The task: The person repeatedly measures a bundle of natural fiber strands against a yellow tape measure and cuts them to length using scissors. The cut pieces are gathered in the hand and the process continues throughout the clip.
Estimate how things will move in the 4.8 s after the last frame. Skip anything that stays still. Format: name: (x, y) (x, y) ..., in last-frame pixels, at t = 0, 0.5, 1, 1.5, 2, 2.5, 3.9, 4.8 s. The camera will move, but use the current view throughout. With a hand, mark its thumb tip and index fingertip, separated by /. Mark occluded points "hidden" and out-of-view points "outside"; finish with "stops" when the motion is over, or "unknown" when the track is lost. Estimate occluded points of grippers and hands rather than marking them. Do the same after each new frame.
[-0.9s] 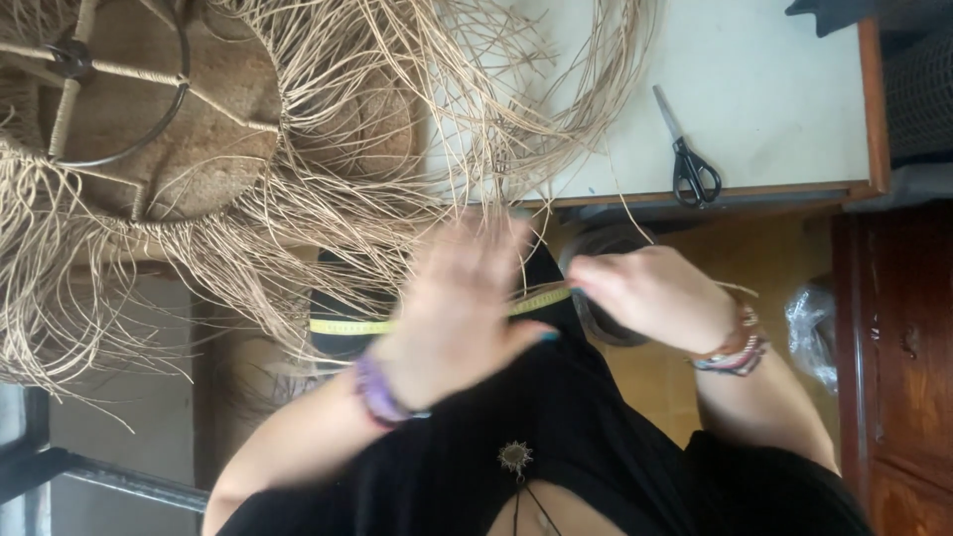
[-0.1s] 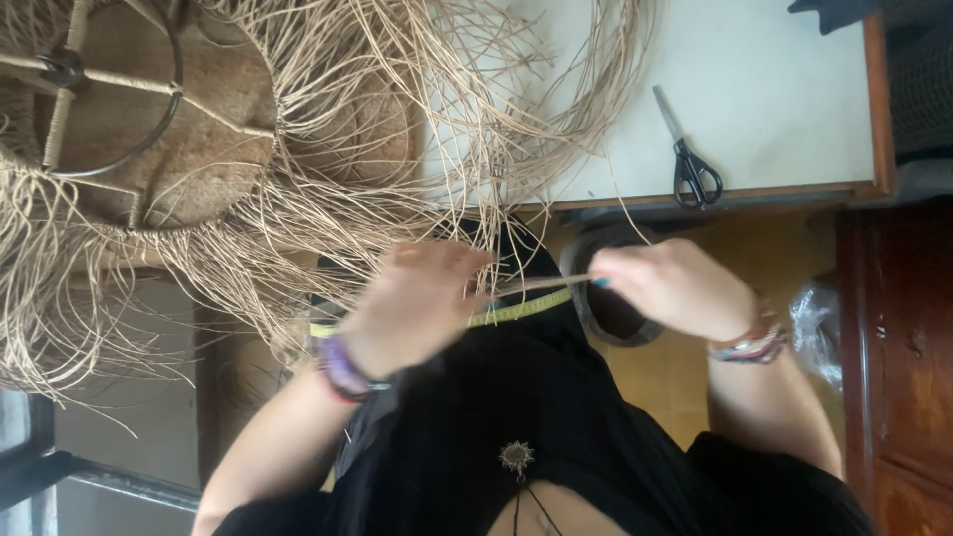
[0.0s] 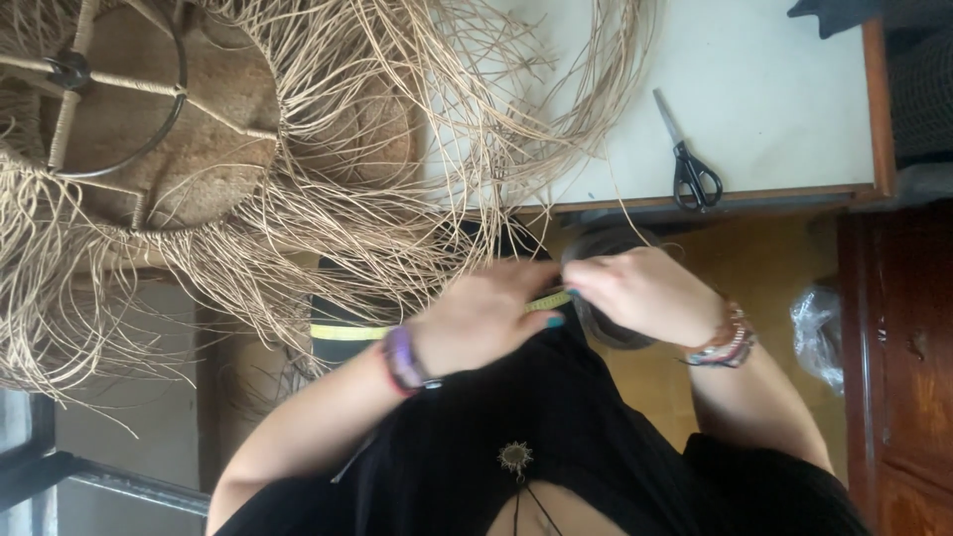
black-handled scissors: (686, 159) (682, 161) (702, 186) (580, 288) (575, 290) (617, 267) (686, 146) (686, 146)
small bundle of natural fiber strands: (560, 278) (525, 253) (503, 244) (505, 248) (532, 298) (530, 283) (523, 220) (464, 257)
left hand: (550, 307)/(542, 277) (520, 265)/(526, 290) (492, 255)/(488, 265) (495, 259)/(498, 256) (532, 303)/(533, 333) (531, 296)/(531, 325) (519, 227)/(549, 242) (203, 197)/(226, 204)
right hand: (588, 283)/(555, 269) (693, 184)/(707, 157) (695, 219)/(702, 192) (575, 337)/(563, 304) (587, 332)/(558, 319) (598, 294)/(623, 272) (527, 252)/(511, 248) (636, 287)/(629, 291)

